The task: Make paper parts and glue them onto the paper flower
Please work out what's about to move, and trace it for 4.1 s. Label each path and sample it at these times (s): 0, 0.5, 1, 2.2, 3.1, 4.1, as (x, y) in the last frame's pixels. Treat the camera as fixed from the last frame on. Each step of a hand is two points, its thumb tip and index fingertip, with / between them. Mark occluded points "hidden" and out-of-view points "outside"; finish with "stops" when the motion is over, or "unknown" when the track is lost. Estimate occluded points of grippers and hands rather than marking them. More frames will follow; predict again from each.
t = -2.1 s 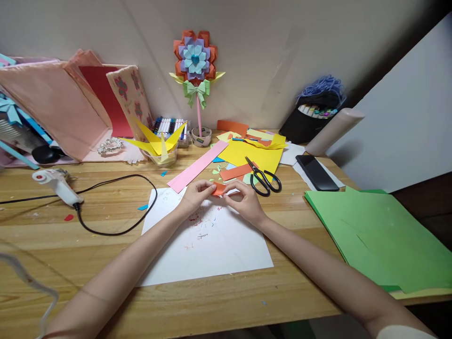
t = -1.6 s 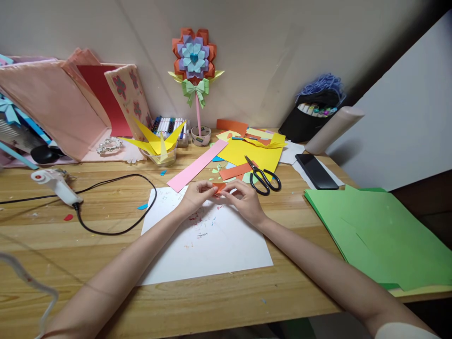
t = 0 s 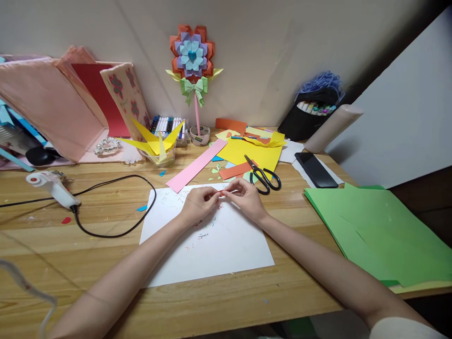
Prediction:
left hand: (221, 193)/(223, 200) (221, 194)/(223, 198) (217, 193)/(216, 196) (214, 187)/(220, 198) (216, 192)/(217, 204) (220, 192)/(219, 198)
right hand: (224, 192)/(230, 190) (220, 198)/(223, 198) (224, 193)/(225, 193) (219, 198)/(219, 197) (218, 200)/(222, 204) (223, 197)/(221, 198)

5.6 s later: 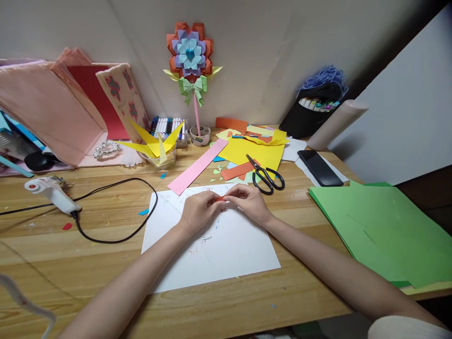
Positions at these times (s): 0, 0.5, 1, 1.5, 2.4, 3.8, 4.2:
left hand: (224, 202)/(222, 203) (222, 201)/(221, 204) (222, 196)/(223, 200) (223, 197)/(223, 199) (226, 198)/(222, 203) (220, 194)/(219, 198) (218, 195)/(215, 192)
right hand: (225, 198)/(225, 197) (226, 197)/(224, 199) (224, 201)/(222, 199) (223, 201)/(224, 201) (226, 195)/(227, 194) (227, 194)/(227, 195) (225, 204)/(224, 206)

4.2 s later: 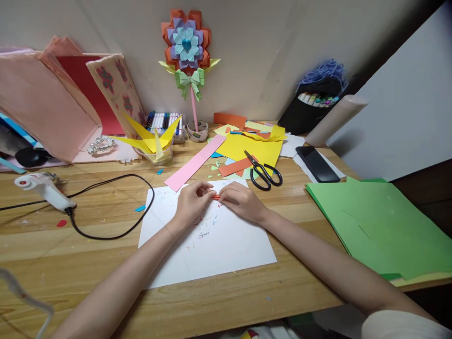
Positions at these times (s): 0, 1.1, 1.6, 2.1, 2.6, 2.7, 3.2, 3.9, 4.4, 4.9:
left hand: (215, 191)/(213, 188) (214, 202)/(211, 203) (213, 199)/(207, 203) (211, 198)/(205, 202) (209, 198)/(204, 194) (209, 198)/(205, 195) (214, 201)/(215, 201) (217, 194)/(220, 197) stops

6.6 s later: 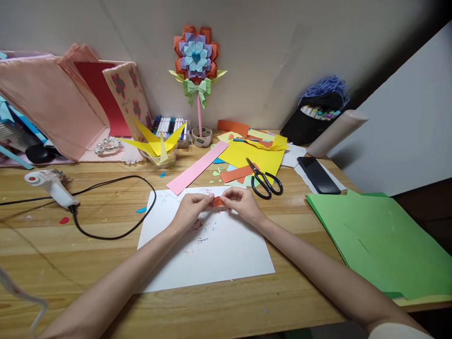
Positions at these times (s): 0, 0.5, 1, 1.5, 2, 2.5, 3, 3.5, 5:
left hand: (215, 194)/(218, 205) (216, 199)/(216, 200) (216, 206)/(217, 210) (219, 202)/(220, 206) (219, 205)/(217, 208) (219, 206)/(218, 208) (220, 208)/(219, 214) (222, 209)/(217, 211) (218, 205)/(221, 207)

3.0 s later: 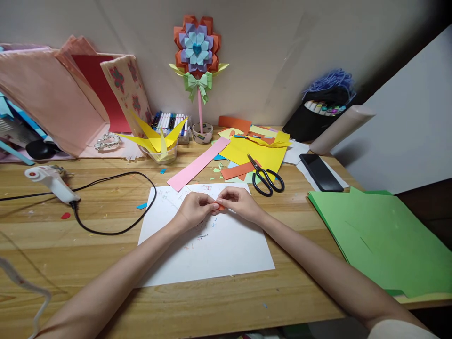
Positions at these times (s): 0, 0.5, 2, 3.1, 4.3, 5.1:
small orange paper piece: (220, 206) (218, 203) (221, 203) (220, 205) (215, 191) (217, 194)
left hand: (221, 205)/(220, 211) (222, 206)/(218, 207) (218, 202)/(221, 204) (223, 206)/(215, 195) (220, 196)/(218, 198) (220, 198)/(219, 203)

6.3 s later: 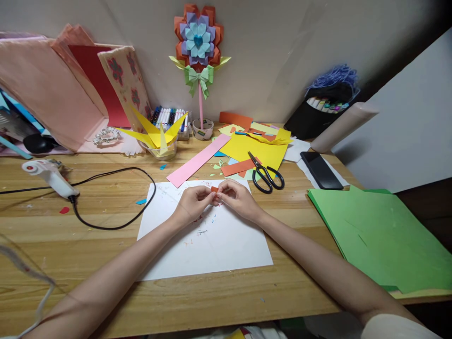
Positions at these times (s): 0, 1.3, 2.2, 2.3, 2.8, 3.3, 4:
right hand: (218, 194)/(219, 195) (219, 194)/(223, 188) (218, 196)/(226, 188) (219, 195)/(225, 187) (219, 198)/(224, 187) (219, 195)/(219, 189) (218, 196)/(220, 192)

